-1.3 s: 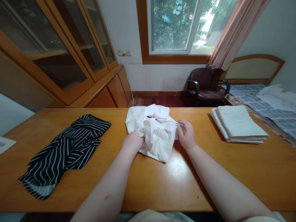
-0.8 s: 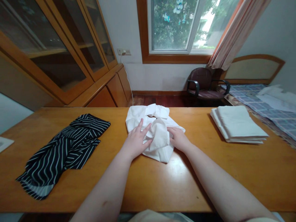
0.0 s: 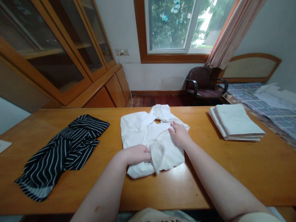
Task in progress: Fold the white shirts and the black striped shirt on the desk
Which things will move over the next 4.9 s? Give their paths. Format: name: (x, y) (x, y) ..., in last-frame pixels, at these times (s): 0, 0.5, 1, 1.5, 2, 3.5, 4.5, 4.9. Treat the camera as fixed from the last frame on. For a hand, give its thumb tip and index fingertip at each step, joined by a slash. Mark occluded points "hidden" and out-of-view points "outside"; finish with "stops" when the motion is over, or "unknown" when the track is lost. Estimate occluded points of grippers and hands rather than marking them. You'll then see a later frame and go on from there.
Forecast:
white button-up shirt: (154, 137) (157, 134) (158, 132) (159, 133) (156, 132) stops
left hand: (152, 159)/(147, 164) (146, 145)/(145, 151) (148, 135)/(151, 128) (140, 129)/(139, 119) (131, 126)/(123, 119) (131, 124)/(122, 114) (126, 121)/(126, 119) (122, 120)/(126, 120)
right hand: (169, 129)/(171, 124) (174, 126)/(177, 121) (171, 128)/(172, 122) (173, 128)/(175, 127) (178, 126)/(178, 126) (189, 119)/(191, 115) (198, 118)/(204, 113) (172, 129)/(174, 120)

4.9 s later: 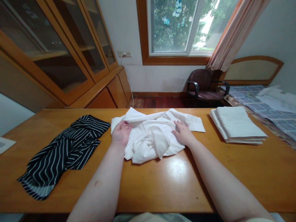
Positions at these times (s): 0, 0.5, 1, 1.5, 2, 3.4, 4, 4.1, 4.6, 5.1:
white button-up shirt: (154, 133) (153, 132) (152, 133) (154, 134) (156, 148) (159, 149) (158, 148) (158, 148) (158, 152) (157, 152)
left hand: (123, 121)/(127, 120) (108, 123)/(102, 122) (102, 126)/(76, 125) (143, 139)/(145, 130) (141, 139)/(142, 132) (144, 134)/(147, 135) (144, 133)/(143, 122) (145, 135)/(144, 125) (140, 129)/(135, 126) (141, 131)/(140, 124)
right hand: (173, 131)/(174, 122) (178, 128)/(183, 121) (178, 129)/(183, 122) (172, 131)/(175, 121) (176, 128)/(180, 133) (192, 121)/(192, 121) (172, 129)/(172, 122) (169, 133)/(169, 124) (169, 131)/(172, 137) (169, 131)/(171, 135)

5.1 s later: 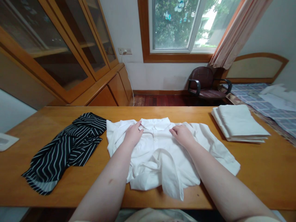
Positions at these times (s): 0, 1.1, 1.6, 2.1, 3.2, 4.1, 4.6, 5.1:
white button-up shirt: (159, 150) (158, 142) (157, 136) (156, 134) (157, 132) (159, 131) (157, 132) (157, 134)
left hand: (143, 129)/(141, 122) (145, 135)/(144, 126) (141, 133)/(136, 124) (120, 125)/(105, 118) (147, 134)/(143, 124) (150, 133)/(149, 127) (129, 132)/(123, 130) (137, 132)/(131, 120)
right hand: (171, 130)/(173, 133) (167, 139)/(171, 137) (167, 137)/(170, 126) (167, 134)/(170, 124) (170, 133)/(173, 136) (182, 126)/(189, 122) (183, 126)/(189, 123) (177, 127)/(180, 119)

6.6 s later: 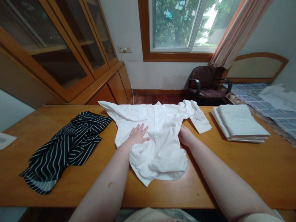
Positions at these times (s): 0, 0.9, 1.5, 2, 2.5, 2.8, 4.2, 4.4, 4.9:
white button-up shirt: (156, 136) (156, 136) (158, 137) (161, 143) (160, 144) (159, 144) (156, 146) (157, 146) (158, 141)
right hand: (174, 127)/(169, 123) (172, 129)/(169, 127) (187, 133)/(187, 135) (195, 146)/(198, 142) (183, 131)/(190, 122) (183, 134)/(192, 126) unknown

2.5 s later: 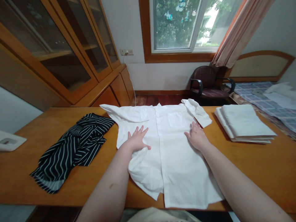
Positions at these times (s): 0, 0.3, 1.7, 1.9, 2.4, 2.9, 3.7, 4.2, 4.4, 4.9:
white button-up shirt: (163, 145) (162, 145) (159, 147) (160, 147) (160, 142) (161, 140) (160, 141) (160, 138) (160, 135) (158, 126)
left hand: (150, 148)/(147, 129) (148, 135)/(145, 126) (127, 146)/(120, 153) (140, 143)/(140, 134) (149, 136)/(148, 127) (140, 149)/(139, 133) (145, 154)/(146, 142) (169, 158)/(169, 160) (167, 146)/(167, 149) (158, 136)/(156, 135)

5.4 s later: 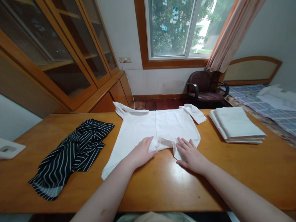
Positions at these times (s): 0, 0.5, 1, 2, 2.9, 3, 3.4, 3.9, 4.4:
white button-up shirt: (156, 132) (156, 132) (157, 146) (158, 147) (158, 152) (157, 152) (158, 154) (159, 157) (159, 156)
left hand: (157, 151)/(153, 138) (142, 153)/(146, 149) (149, 181)/(150, 178) (158, 135)/(157, 126) (157, 126)/(155, 120) (157, 127)/(155, 120) (156, 130)/(152, 122) unknown
right hand: (178, 161)/(175, 145) (186, 142)/(186, 147) (198, 155)/(201, 162) (167, 126)/(171, 118) unknown

